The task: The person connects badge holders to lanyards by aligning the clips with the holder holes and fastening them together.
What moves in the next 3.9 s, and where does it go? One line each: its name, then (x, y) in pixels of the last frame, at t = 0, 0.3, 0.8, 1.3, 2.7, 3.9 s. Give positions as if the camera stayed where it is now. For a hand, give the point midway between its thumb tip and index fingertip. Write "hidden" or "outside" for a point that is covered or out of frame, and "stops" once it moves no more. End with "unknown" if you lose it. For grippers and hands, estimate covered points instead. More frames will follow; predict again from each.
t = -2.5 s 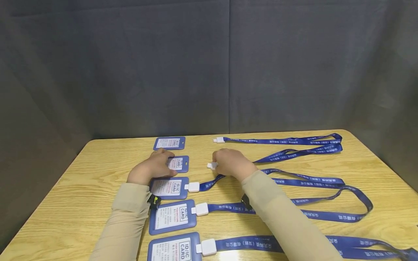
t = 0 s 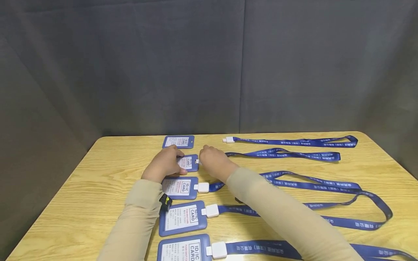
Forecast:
left hand: (187, 161) (187, 162) (188, 162) (187, 163) (188, 141) (183, 143)
right hand: (206, 158) (204, 158) (204, 158) (204, 159) (232, 138) (230, 142)

